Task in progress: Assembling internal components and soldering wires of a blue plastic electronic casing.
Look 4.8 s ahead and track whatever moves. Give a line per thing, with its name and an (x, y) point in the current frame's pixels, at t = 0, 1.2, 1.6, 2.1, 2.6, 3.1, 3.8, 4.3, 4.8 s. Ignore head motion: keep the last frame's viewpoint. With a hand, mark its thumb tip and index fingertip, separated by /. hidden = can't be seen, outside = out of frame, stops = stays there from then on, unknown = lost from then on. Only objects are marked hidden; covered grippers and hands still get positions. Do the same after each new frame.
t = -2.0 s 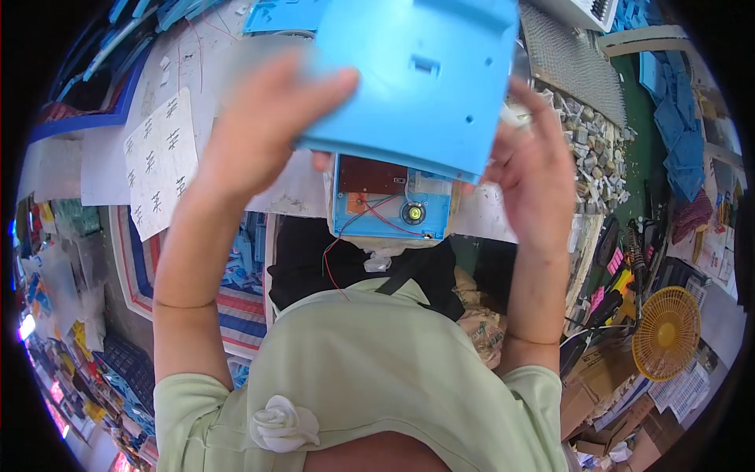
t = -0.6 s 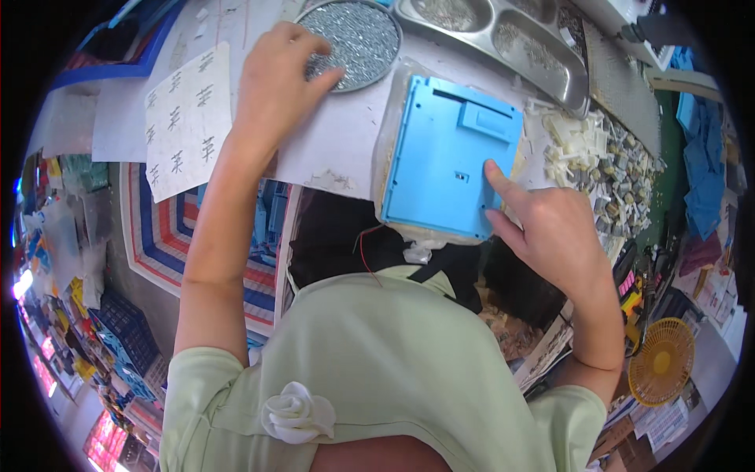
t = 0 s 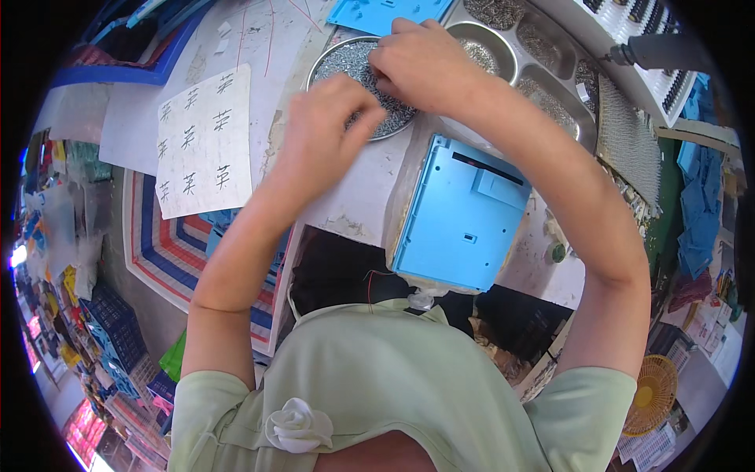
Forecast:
left hand: (376, 118)/(372, 114) (399, 143)/(406, 126) (356, 102)/(352, 97) (354, 83)/(350, 75) (355, 92)/(341, 87) (359, 143)/(359, 129) (467, 270)/(475, 262) (465, 270)/(475, 264) (457, 262)/(458, 253)
right hand: (386, 78)/(390, 74) (503, 106)/(510, 100) (394, 59)/(401, 60) (498, 109)/(507, 104) (504, 232)/(514, 229) (518, 245)/(529, 242) (560, 210)/(567, 205) (636, 187)/(639, 179) unknown

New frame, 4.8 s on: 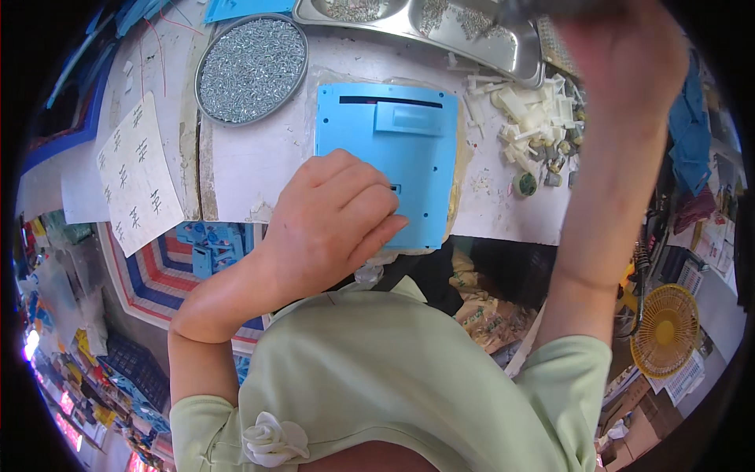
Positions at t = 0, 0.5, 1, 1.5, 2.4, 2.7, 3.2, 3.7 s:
grey electric screwdriver: hidden (621, 201) (651, 233) (637, 229) (644, 223) (647, 222) (636, 287) (594, 341)
left hand: (389, 222)/(382, 212) (396, 201)/(399, 187) (438, 190)/(434, 183) (435, 202)/(437, 195) (426, 178)/(433, 179) (419, 182)/(424, 179) (405, 208)/(407, 195) (401, 211)/(406, 201)

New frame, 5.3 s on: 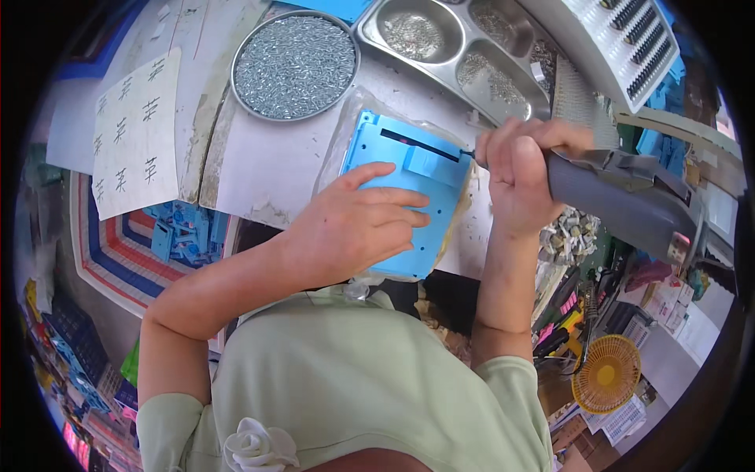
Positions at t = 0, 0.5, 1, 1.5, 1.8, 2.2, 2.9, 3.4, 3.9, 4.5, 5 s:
blue plastic back cover: (403, 195) (403, 195) (403, 195) (403, 195) (403, 195) (403, 195) (403, 195) (372, 213) (385, 199) (366, 197) (366, 197)
blue casing with circuit board and speaker: (400, 198) (400, 198) (400, 198) (400, 198) (400, 198) (400, 198) (400, 198) (367, 216) (383, 203) (364, 201) (364, 201)
grey electric screwdriver: (596, 189) (573, 296) (545, 295) (570, 315) (583, 277) (543, 98) (528, 142) (532, 201) (559, 150) (537, 228) (494, 304)
left hand: (401, 243)/(400, 236) (377, 223)/(376, 213) (375, 222)/(374, 214) (388, 234)/(385, 220) (378, 212)/(374, 193) (298, 80)/(289, 79) (321, 149)/(318, 141) (339, 161)/(336, 151) (364, 175)/(364, 168) (346, 178)/(349, 169) (311, 70)/(299, 70)
right hand: (530, 133)/(554, 126) (516, 294)/(546, 238) (444, 279)/(477, 232) (523, 363)/(552, 277) (538, 322)/(564, 218) (425, 64)/(454, 32) (369, 121)/(412, 88) (412, 176)/(463, 79) (453, 112)/(455, 31) (423, 205)/(450, 109) (395, 323)/(428, 225)

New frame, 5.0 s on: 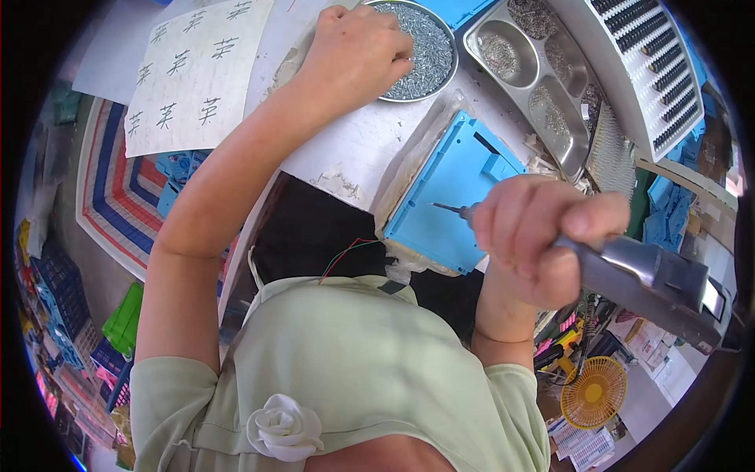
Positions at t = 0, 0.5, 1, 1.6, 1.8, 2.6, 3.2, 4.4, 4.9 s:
grey electric screwdriver: (613, 269) (495, 300) (551, 306) (579, 343) (576, 349) (445, 326) (555, 350) (505, 401) (422, 409)
left hand: (406, 63)/(391, 58) (412, 64)/(398, 64) (402, 221)/(397, 215) (409, 223)/(397, 226) (412, 226)/(400, 229) (440, 181)/(453, 170) (422, 211)/(427, 203) (393, 264)/(397, 247) (398, 210)/(441, 206)
right hand: (546, 284)/(572, 219) (422, 229)/(459, 195) (503, 273)/(534, 211) (548, 341)/(585, 277) (547, 342)/(582, 280) (409, 233)/(448, 207) (533, 340)/(576, 253) (511, 368)/(536, 306) (403, 282)/(443, 254)

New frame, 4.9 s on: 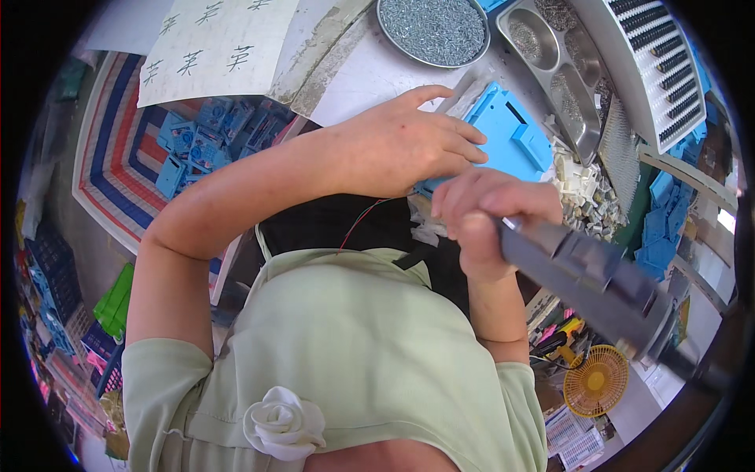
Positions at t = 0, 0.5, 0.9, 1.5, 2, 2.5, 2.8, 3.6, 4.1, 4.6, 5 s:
blue plastic back cover: (490, 153) (490, 153) (490, 153) (479, 166) (167, 176) hidden hidden hidden hidden hidden hidden
blue casing with circuit board and speaker: (485, 157) (485, 157) (485, 157) (476, 168) (167, 179) hidden hidden hidden hidden hidden hidden
grey electric screwdriver: (578, 277) (660, 287) (649, 262) (646, 297) (673, 269) (680, 225) (687, 234) (686, 139) stops
blue casing with circuit board and loose wires: hidden hidden hidden hidden hidden hidden hidden (595, 126) (524, 177) (502, 167) (501, 165)
left hand: (427, 172)/(470, 170) (445, 160)/(485, 169) (481, 184)/(506, 175) (505, 157)/(531, 141) (149, 209)/(151, 204) unknown
right hand: (458, 219)/(497, 195) (635, 257)/(663, 233) (616, 210)/(633, 200) (611, 261)/(627, 242) (654, 228)/(662, 212) (652, 209)/(657, 181) (653, 210)/(658, 184) (576, 125)/(541, 106) (540, 188)/(545, 159) (514, 178)/(522, 171) (508, 170)/(515, 162)

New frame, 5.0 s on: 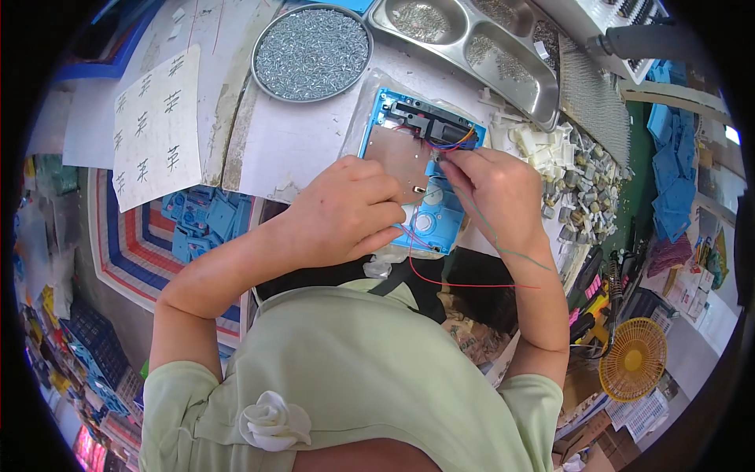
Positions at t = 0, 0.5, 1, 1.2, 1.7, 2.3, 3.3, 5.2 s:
left hand: (391, 235)/(395, 223) (393, 236)/(396, 226) (392, 236)/(397, 225) (392, 237)/(396, 225) (391, 235)/(396, 225) (422, 214)/(439, 172) (379, 259)/(394, 247) (347, 242)/(348, 231)
right hand: (449, 170)/(453, 158) (451, 165)/(452, 156) (451, 171)/(451, 163) (449, 182)/(445, 167) (461, 201)/(457, 180) (408, 280)/(442, 258) (409, 261)/(414, 226) (608, 2)/outside

